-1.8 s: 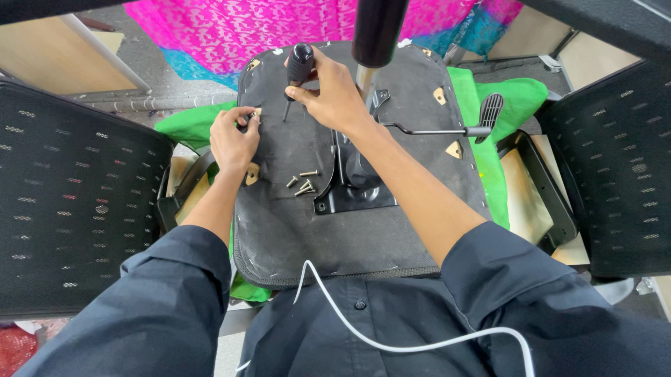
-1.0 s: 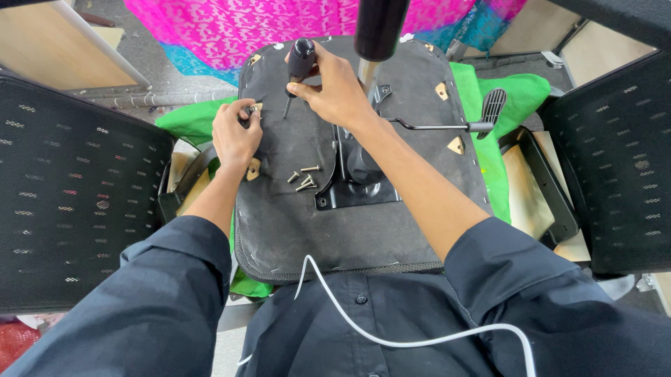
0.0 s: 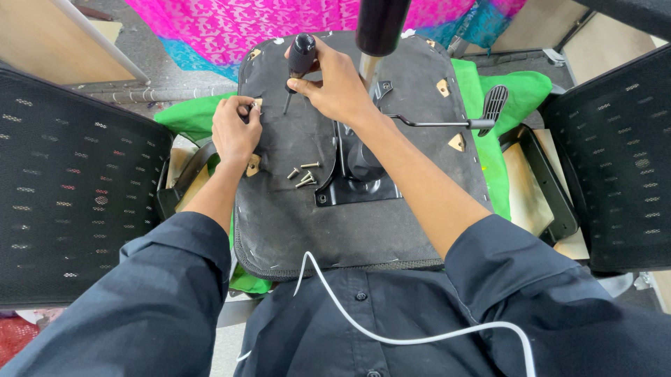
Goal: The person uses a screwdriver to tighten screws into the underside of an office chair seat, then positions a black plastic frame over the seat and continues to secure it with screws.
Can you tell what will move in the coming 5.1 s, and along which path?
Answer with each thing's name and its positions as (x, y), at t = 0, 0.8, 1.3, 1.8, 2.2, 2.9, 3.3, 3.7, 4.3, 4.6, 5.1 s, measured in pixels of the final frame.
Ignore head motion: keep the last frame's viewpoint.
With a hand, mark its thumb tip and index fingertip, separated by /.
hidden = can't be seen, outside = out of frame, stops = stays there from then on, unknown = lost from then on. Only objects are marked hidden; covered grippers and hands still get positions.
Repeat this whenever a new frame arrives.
black-handled screwdriver: (299, 66) (267, 47) (251, 45) (256, 45) (256, 45) (256, 43) (250, 36) stops
right hand: (289, 83)/(292, 53) (259, 62)/(269, 34) (243, 59)/(249, 29) (247, 59)/(254, 31) (245, 60)/(253, 31) (247, 58)/(254, 29) (236, 46)/(253, 22) (237, 48)/(246, 15) (237, 52)/(241, 19) (241, 57)/(241, 20) (242, 52)/(247, 13)

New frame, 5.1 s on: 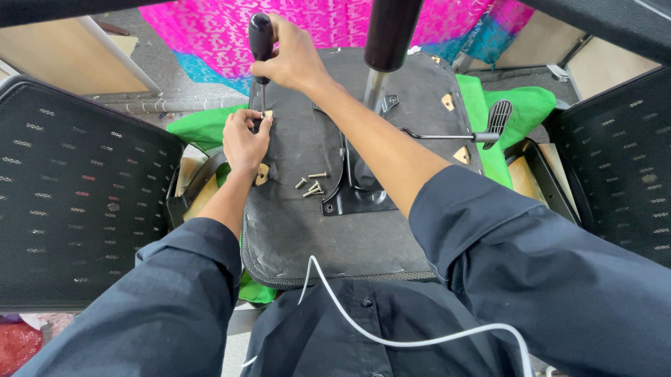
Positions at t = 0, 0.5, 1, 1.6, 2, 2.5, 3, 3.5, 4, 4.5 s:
right hand: (253, 66)/(259, 29) (250, 70)/(256, 34) (252, 70)/(263, 43) (258, 81)/(263, 62) (249, 73)/(257, 56) (257, 66)/(265, 47) (253, 70)/(256, 50) (255, 72)/(253, 43) (256, 67)/(258, 37) (254, 66)/(260, 41)

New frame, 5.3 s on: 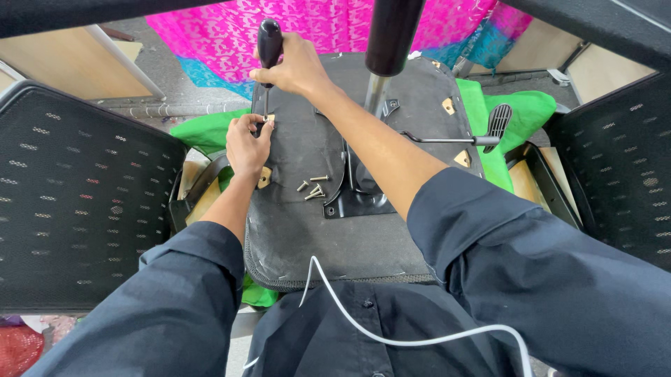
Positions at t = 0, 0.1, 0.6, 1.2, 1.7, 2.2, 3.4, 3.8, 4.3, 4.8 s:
black-handled screwdriver: (268, 59) (268, 58) (268, 59) (268, 55) (260, 56) (263, 56) (263, 57) (259, 53) stops

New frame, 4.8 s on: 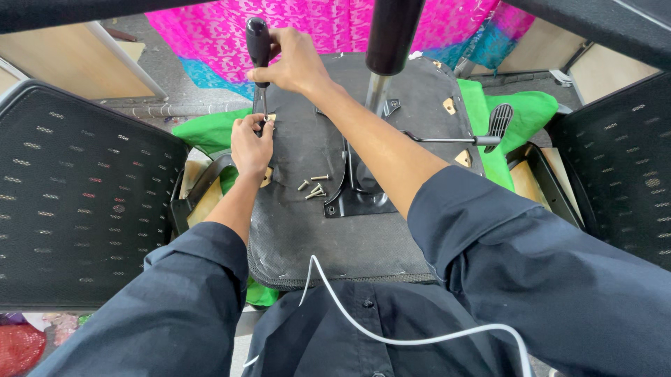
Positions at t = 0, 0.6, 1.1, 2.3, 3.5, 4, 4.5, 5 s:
black-handled screwdriver: (260, 58) (258, 59) (264, 60) (312, 86) (319, 96) stops
right hand: (254, 76)/(260, 57) (249, 79)/(259, 59) (250, 79)/(254, 57) (292, 93)/(300, 79) (301, 109)/(307, 94) stops

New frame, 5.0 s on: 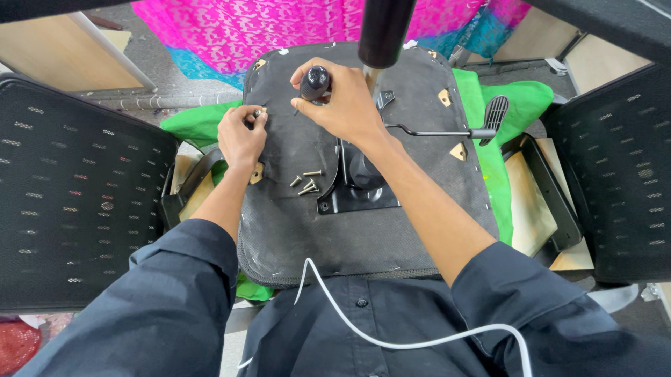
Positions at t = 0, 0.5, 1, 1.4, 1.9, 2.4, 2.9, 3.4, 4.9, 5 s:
black-handled screwdriver: (311, 89) (311, 89) (312, 88) (319, 91) (415, 119) (429, 182) (423, 187) (425, 188) stops
silver screw: (258, 112) (254, 109) (282, 159) (291, 163) (299, 173) (296, 169) hidden hidden (301, 167) (301, 167)
left hand: (265, 115)/(259, 111) (262, 106)/(252, 112) (288, 162)/(285, 151) (288, 167)/(291, 154) (291, 173)/(300, 166) (289, 168)/(293, 159) (323, 184)/(321, 153) (320, 190)/(324, 180) (302, 184)/(291, 164) (301, 181)/(292, 162)
right hand: (294, 102)/(298, 87) (293, 102)/(297, 87) (294, 102)/(300, 86) (299, 101)/(308, 87) (403, 116)/(422, 92) (447, 166)/(449, 155) (429, 174)/(434, 160) (430, 177)/(436, 162) (434, 176)/(442, 162) (434, 176)/(442, 162)

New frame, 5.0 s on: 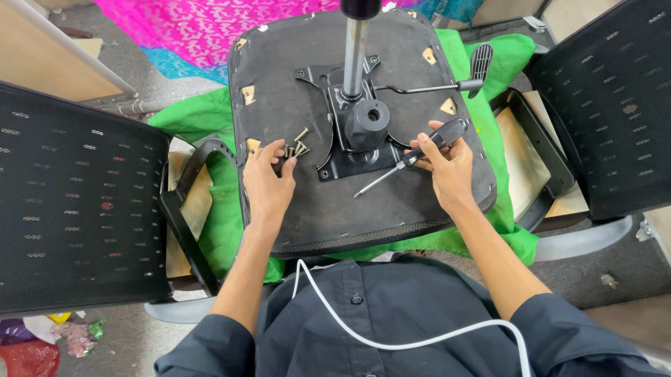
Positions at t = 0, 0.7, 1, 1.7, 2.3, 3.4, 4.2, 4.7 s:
black-handled screwdriver: (419, 152) (424, 156) (378, 180) (229, 233) (227, 223) (256, 231) (225, 211) (271, 167)
black plastic armrest frame with holes: (204, 209) (204, 209) (204, 209) (204, 209) (197, 192) (205, 201) (165, 179) (184, 167)
left hand: (293, 161)/(281, 143) (282, 199)/(255, 171) (263, 198)/(240, 184) (210, 239)/(204, 235) (198, 243)/(182, 248) (196, 236)/(199, 242) (178, 238)/(179, 232) (201, 220)/(214, 221)
right hand: (424, 139)/(430, 125) (431, 138)/(438, 128) (385, 160)/(382, 151) (200, 243)/(202, 229) (208, 222)/(217, 218) (238, 232)/(253, 238) (206, 217)/(224, 191) (243, 183)/(246, 149)

